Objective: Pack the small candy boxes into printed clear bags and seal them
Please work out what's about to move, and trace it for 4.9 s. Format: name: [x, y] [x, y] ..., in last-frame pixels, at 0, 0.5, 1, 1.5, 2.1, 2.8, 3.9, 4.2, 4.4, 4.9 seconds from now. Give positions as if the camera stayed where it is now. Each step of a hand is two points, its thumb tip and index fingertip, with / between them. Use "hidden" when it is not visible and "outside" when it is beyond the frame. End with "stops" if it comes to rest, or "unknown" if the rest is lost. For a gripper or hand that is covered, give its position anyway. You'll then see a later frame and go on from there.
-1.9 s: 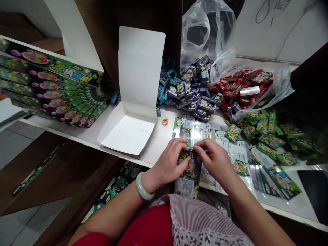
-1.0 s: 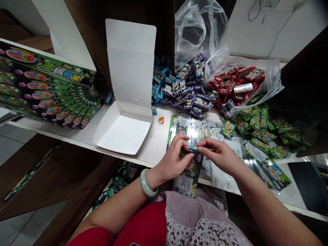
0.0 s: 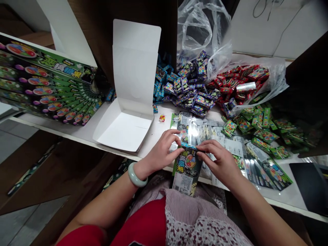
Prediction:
printed clear candy bag: [187, 170] [185, 171] [185, 172] [189, 169] [198, 167] [197, 169] [190, 171] [177, 153] [134, 119] [128, 120]
left hand: [182, 149]/[181, 148] [180, 145]/[182, 146] [182, 155]/[182, 150] [180, 151]/[181, 147] [184, 149]/[185, 147] [189, 149]/[186, 146] [189, 155]/[186, 144] [167, 157]/[170, 144] [127, 127]/[132, 117] [130, 126]/[136, 121]
right hand: [199, 152]/[195, 150] [199, 154]/[195, 153] [198, 156]/[194, 155] [198, 153]/[194, 154] [226, 139]/[224, 136] [231, 139]/[232, 141] [190, 146]/[193, 147] [198, 142]/[195, 141] [195, 143]/[194, 141] [176, 160]/[174, 161]

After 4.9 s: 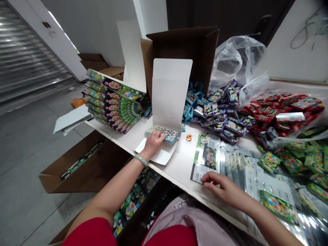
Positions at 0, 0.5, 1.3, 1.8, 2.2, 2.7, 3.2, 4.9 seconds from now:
printed clear candy bag: [207, 159] [207, 159] [206, 159] [200, 170] [208, 190] [201, 195] [207, 194] [214, 179]
left hand: [162, 140]/[167, 136] [178, 142]/[178, 134] [211, 148]/[209, 146] [198, 163]/[200, 158] [210, 180]/[219, 174] [209, 183]/[215, 177] [213, 188]/[223, 184] [215, 157]/[213, 154]
right hand: [205, 185]/[203, 185] [227, 167]/[222, 164] [213, 178]/[209, 167] [215, 149]/[212, 145] [226, 171]/[224, 160] [221, 175]/[225, 175] [229, 195]/[221, 194] [218, 199]/[219, 196]

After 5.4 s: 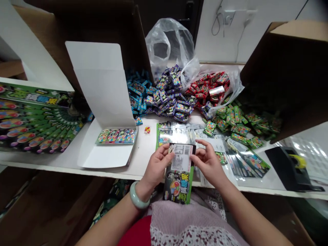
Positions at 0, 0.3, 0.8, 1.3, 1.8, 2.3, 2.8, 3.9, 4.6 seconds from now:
printed clear candy bag: [179, 173] [178, 176] [175, 179] [173, 180] [173, 180] [176, 176] [177, 174] [171, 179] [167, 160]
left hand: [174, 152]/[174, 145] [170, 150]/[169, 140] [167, 149]/[169, 141] [172, 149]/[170, 151] [169, 159]/[170, 155] [167, 152]/[168, 152] [168, 150]/[168, 150] [175, 155]/[170, 153] [153, 137]/[151, 134]
right hand: [192, 155]/[196, 141] [190, 162]/[190, 147] [190, 151]/[189, 143] [181, 152]/[183, 153] [187, 159]/[185, 159] [201, 137]/[198, 136] [204, 141]/[203, 141] [174, 150]/[176, 151] [187, 147]/[184, 147]

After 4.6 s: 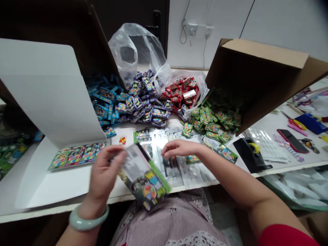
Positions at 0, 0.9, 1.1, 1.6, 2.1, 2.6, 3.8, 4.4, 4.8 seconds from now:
printed clear candy bag: [143, 176] [143, 157] [144, 157] [137, 160] [146, 160] [144, 165] [131, 160] stops
small green candy box: [187, 129] [188, 130] [186, 130] [168, 148] [174, 150] [169, 157] hidden hidden hidden
small red candy box: hidden hidden hidden hidden hidden hidden [175, 101] [166, 140] [162, 147]
left hand: [125, 152]/[123, 149] [133, 166]/[125, 155] [136, 165]/[131, 154] [167, 155]/[165, 146] [143, 171]/[148, 149] [142, 178]/[146, 149] [130, 172]/[125, 149] [138, 173]/[130, 149] [137, 171]/[128, 149]
right hand: [166, 155]/[164, 155] [185, 136]/[186, 125] [184, 136]/[186, 124] [169, 149]/[167, 138] [177, 159]/[174, 142] [173, 167]/[163, 150] [174, 103]/[174, 101] [172, 137]/[168, 129] [169, 153]/[171, 148]

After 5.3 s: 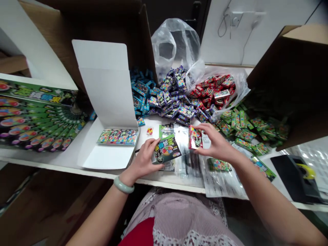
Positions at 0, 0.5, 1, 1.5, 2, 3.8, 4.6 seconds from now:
printed clear candy bag: [164, 150] [172, 155] [165, 151] [162, 149] [166, 151] [133, 152] [133, 154]
small red candy box: [195, 137] [188, 152] hidden hidden hidden hidden hidden
small purple candy box: hidden hidden [195, 116] [191, 108] [188, 139] hidden hidden
left hand: [162, 163]/[161, 139] [168, 170]/[169, 142] [163, 164]/[162, 139] [161, 161]/[157, 138] [164, 163]/[162, 139] [139, 166]/[137, 144] [141, 170]/[136, 143]
right hand: [193, 150]/[190, 128] [187, 167]/[180, 138] [191, 122]/[189, 117] [193, 114]/[192, 111] [192, 145]/[192, 126] unknown

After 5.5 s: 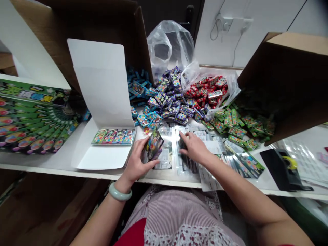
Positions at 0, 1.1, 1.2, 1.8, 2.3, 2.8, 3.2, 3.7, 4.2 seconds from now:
printed clear candy bag: [152, 148] [169, 150] [168, 152] [171, 155] [173, 155] [175, 178] [175, 172] [175, 176] [174, 177]
small blue candy box: [182, 143] [194, 144] [192, 148] [189, 151] [184, 138] [174, 156] [177, 151] [176, 154] [174, 157]
left hand: [156, 159]/[148, 137] [166, 164]/[166, 138] [167, 166]/[168, 139] [168, 171]/[170, 142] [173, 158]/[168, 142] [172, 174]/[166, 151] [170, 170]/[166, 151] [167, 152]/[167, 148] [171, 154]/[169, 156]
right hand: [184, 146]/[181, 132] [196, 157]/[188, 141] [195, 162]/[185, 146] [189, 170]/[177, 138] [186, 149]/[183, 139] [181, 162]/[174, 157] [186, 159]/[188, 150] [185, 153]/[184, 150] [178, 155]/[182, 159]

